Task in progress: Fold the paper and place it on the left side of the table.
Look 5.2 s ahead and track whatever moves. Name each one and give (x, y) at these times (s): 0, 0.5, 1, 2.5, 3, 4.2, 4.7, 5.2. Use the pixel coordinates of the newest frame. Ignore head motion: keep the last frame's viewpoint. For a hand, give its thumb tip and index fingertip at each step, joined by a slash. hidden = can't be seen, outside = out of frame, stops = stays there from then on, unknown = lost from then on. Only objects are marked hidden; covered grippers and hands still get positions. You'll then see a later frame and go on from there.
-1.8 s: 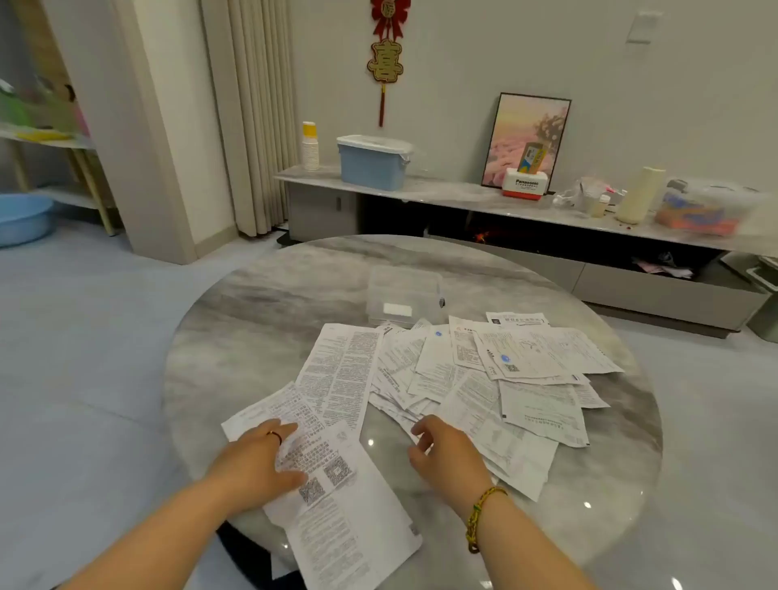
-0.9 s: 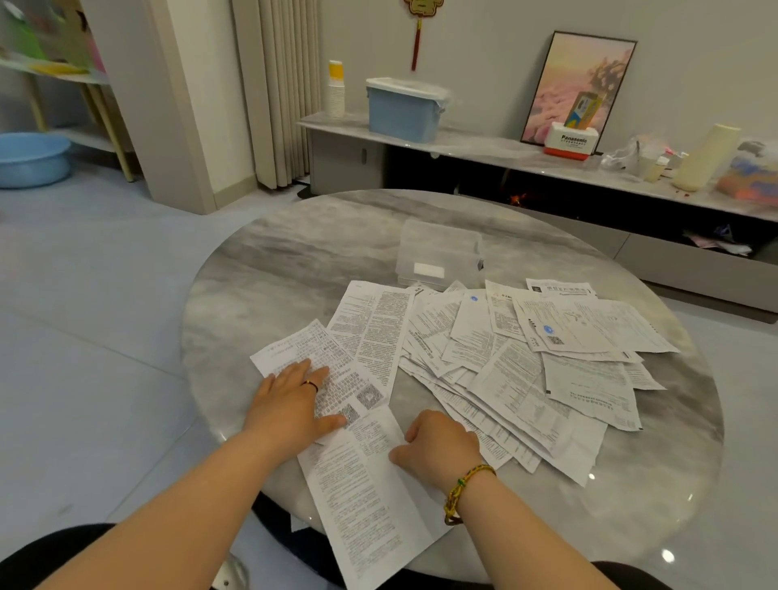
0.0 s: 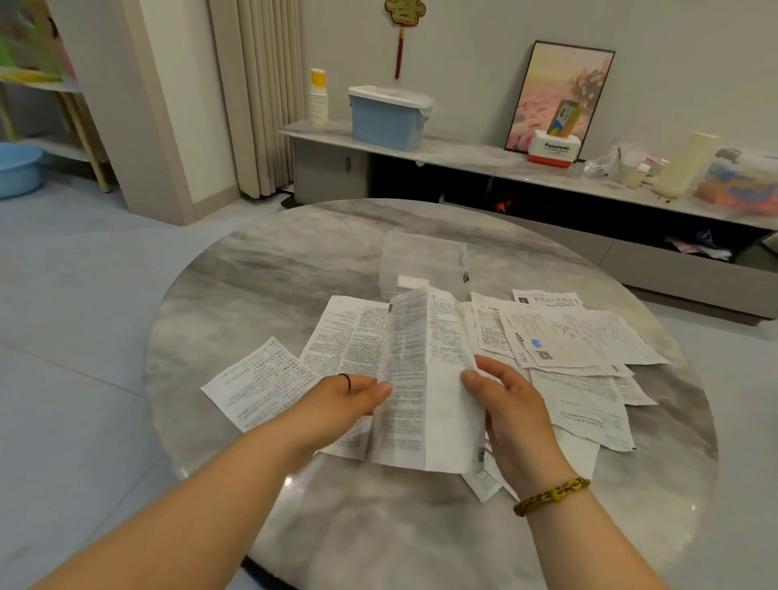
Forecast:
white leaflet with dense text columns: (425, 383) (416, 395) (416, 378) (411, 410) (420, 392) (348, 330) (269, 296) (272, 307)
white leaflet with two QR codes and blank back: (261, 386) (261, 386) (261, 386) (261, 386) (261, 386) (285, 400) (278, 391) (270, 389)
left hand: (392, 382)/(397, 390) (386, 356)/(400, 370) (371, 361)/(392, 355) (385, 372)/(397, 374) (389, 373)/(391, 376) (259, 354)/(258, 341) (254, 377)/(234, 333) (255, 381)/(243, 353)
right hand: (458, 372)/(458, 355) (451, 380)/(451, 386) (456, 379)/(438, 371) (442, 394)/(437, 393) (429, 393)/(416, 387) (372, 342)/(382, 341) (289, 308)/(289, 303) (287, 306)/(302, 311)

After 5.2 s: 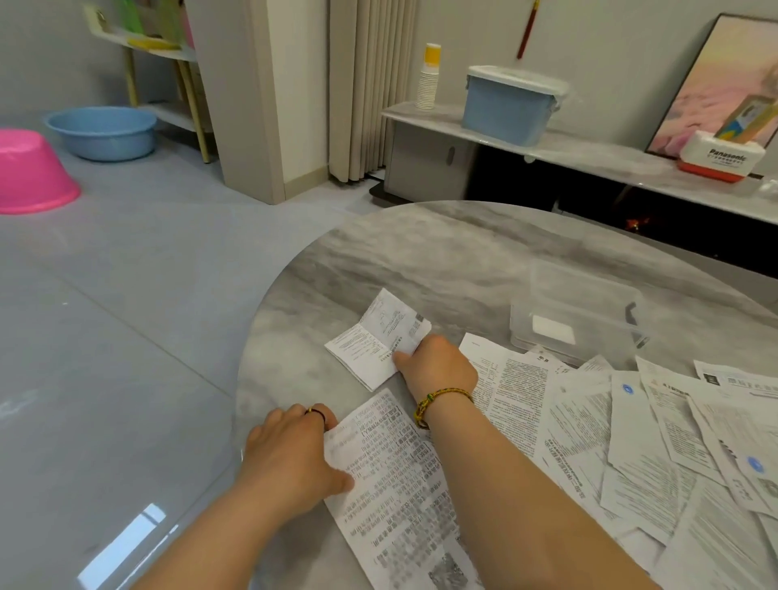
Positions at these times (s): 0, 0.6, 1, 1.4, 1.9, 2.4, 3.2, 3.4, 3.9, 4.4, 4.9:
white leaflet with two QR codes and blank back: (391, 493) (433, 487) outside (551, 543) (571, 578) (545, 566) (530, 464) (478, 379) (377, 344) stops
left hand: (361, 453)/(347, 409) (381, 434)/(385, 438) (468, 483)/(488, 482) (489, 488)/(512, 496) (488, 501)/(507, 501) (472, 498)/(462, 492) (409, 420)/(399, 393) (353, 421)/(314, 359) (350, 431)/(319, 369) (350, 429)/(320, 370) (356, 426)/(331, 368)
right hand: (400, 346)/(414, 352) (449, 430)/(446, 410) (555, 534)/(576, 570) (576, 525)/(558, 524) (581, 509)/(602, 530) (605, 467)/(567, 459) (575, 475)/(557, 466) (515, 389)/(506, 383) (414, 332)/(404, 326) (412, 329)/(412, 317) (418, 312)/(418, 299)

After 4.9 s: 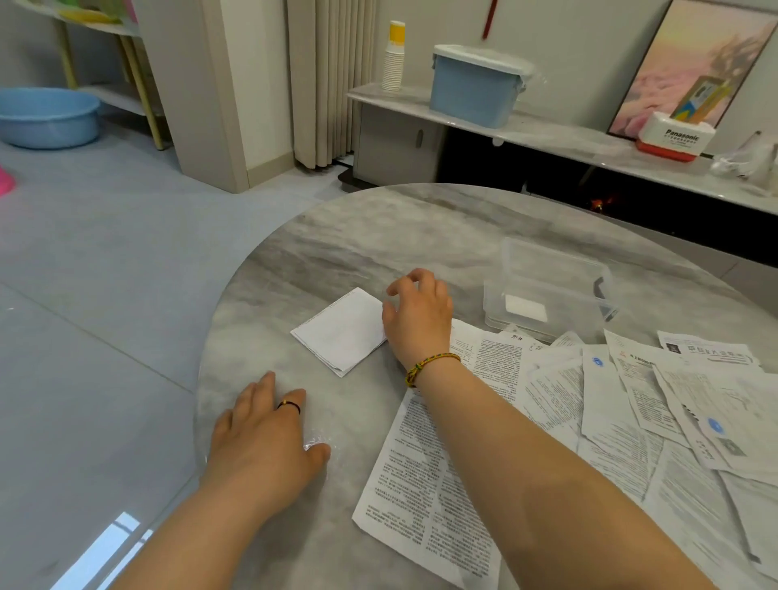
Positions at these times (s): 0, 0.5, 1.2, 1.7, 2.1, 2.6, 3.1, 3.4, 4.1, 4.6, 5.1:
white leaflet with blue round logo and graph: (729, 420) (729, 420) (747, 416) (721, 413) (606, 466) (577, 451) (611, 474) (587, 515) (571, 536) (568, 527) (579, 497)
left hand: (330, 417)/(302, 358) (504, 467)/(502, 405) (527, 464)/(520, 413) (552, 442)/(577, 458) (558, 462)/(571, 487) (529, 497)/(558, 497) (559, 515)/(597, 531) (559, 472)/(590, 494) (556, 486)/(589, 497) (543, 495)/(576, 494) (533, 444)/(571, 468)
right hand: (391, 296)/(391, 283) (604, 412)/(599, 391) (753, 454)/(738, 446) (741, 462)/(728, 446) outside/(674, 564) (712, 525)/(696, 491) (681, 500)/(678, 487) (665, 510)/(647, 490) (651, 517)/(640, 508) (648, 531)/(640, 508) (654, 508)/(646, 493)

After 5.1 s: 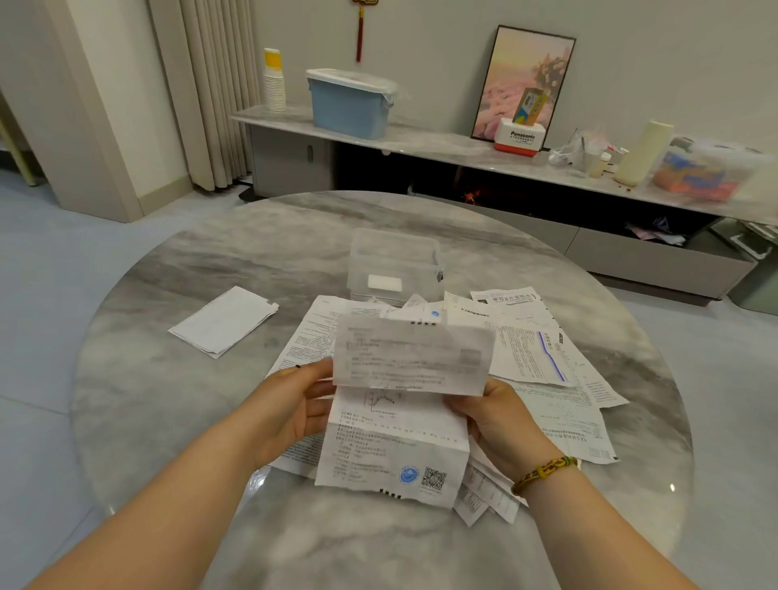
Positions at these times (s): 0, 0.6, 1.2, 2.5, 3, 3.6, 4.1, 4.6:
white leaflet with blue round logo and graph: (404, 405) (394, 410) (396, 391) (384, 402) (352, 350) (213, 291) (209, 308) (206, 307)
left hand: (342, 364)/(363, 372) (346, 390)/(351, 377) (351, 400)/(363, 390) (341, 387)/(343, 382) (252, 360)/(236, 325) (209, 381)/(175, 341) (206, 385)/(177, 340) (209, 385)/(181, 338)
right hand: (434, 392)/(423, 381) (444, 369)/(419, 383) (430, 398)/(413, 392) (420, 406)/(406, 399) (402, 362)/(392, 353) (271, 284)/(257, 277) (263, 293)/(251, 286) (253, 287)/(266, 270)

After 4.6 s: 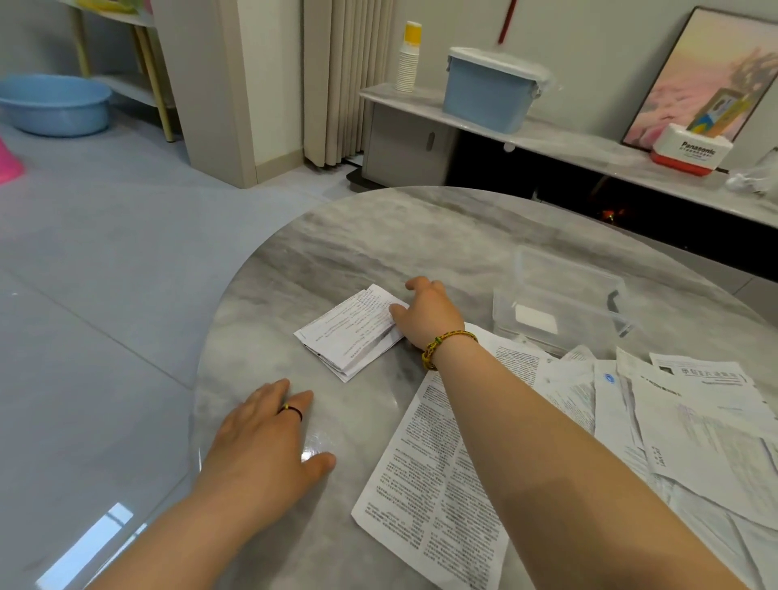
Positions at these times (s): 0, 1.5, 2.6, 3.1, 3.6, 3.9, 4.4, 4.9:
white leaflet with blue stripe: (711, 448) (689, 432) (526, 445) (537, 474) (520, 470) (523, 493) (522, 529) (505, 484)
left hand: (341, 426)/(314, 355) (504, 507)/(485, 437) (478, 476)/(488, 469) (500, 477)/(517, 480) (481, 478)/(509, 463) (490, 484)/(518, 485) (490, 492)/(504, 488) (470, 456)/(480, 434)
right hand: (391, 300)/(404, 280) (699, 481)/(700, 485) (676, 501)/(702, 467) (639, 525)/(631, 523) (629, 522)/(607, 513) (627, 524)/(623, 531) (632, 506)/(601, 485) (600, 536)/(601, 553)

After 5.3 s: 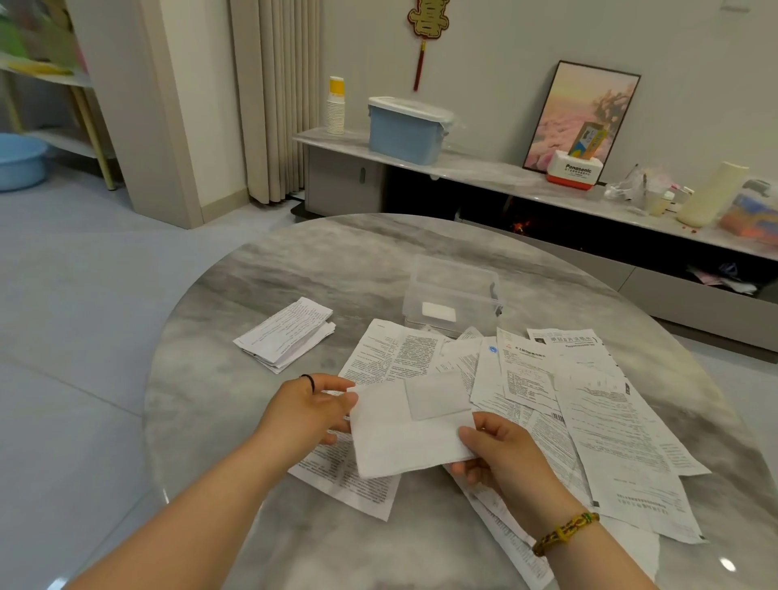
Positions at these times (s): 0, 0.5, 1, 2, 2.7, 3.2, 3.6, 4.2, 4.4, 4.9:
white leaflet with blue stripe: (412, 423) (336, 335) (290, 326) (285, 335) (278, 333) (282, 334) (284, 317) (273, 343) (267, 337) (249, 380)
left hand: (352, 392)/(357, 386) (231, 376)/(234, 353) (236, 376)/(239, 343) (247, 372)/(242, 347) (250, 373)/(244, 346) (253, 373)/(245, 343) (240, 351)/(239, 334) (248, 335)/(260, 337) (237, 334)/(254, 321) (233, 373)/(227, 376)
right hand: (457, 432)/(445, 433) (386, 337)/(366, 326) (335, 314)/(318, 310) (317, 312)/(324, 298) (290, 323)/(311, 300) (313, 331)/(326, 319) (322, 311)/(328, 312) (304, 308)/(305, 302) (294, 343)/(286, 333) (276, 344)/(260, 341)

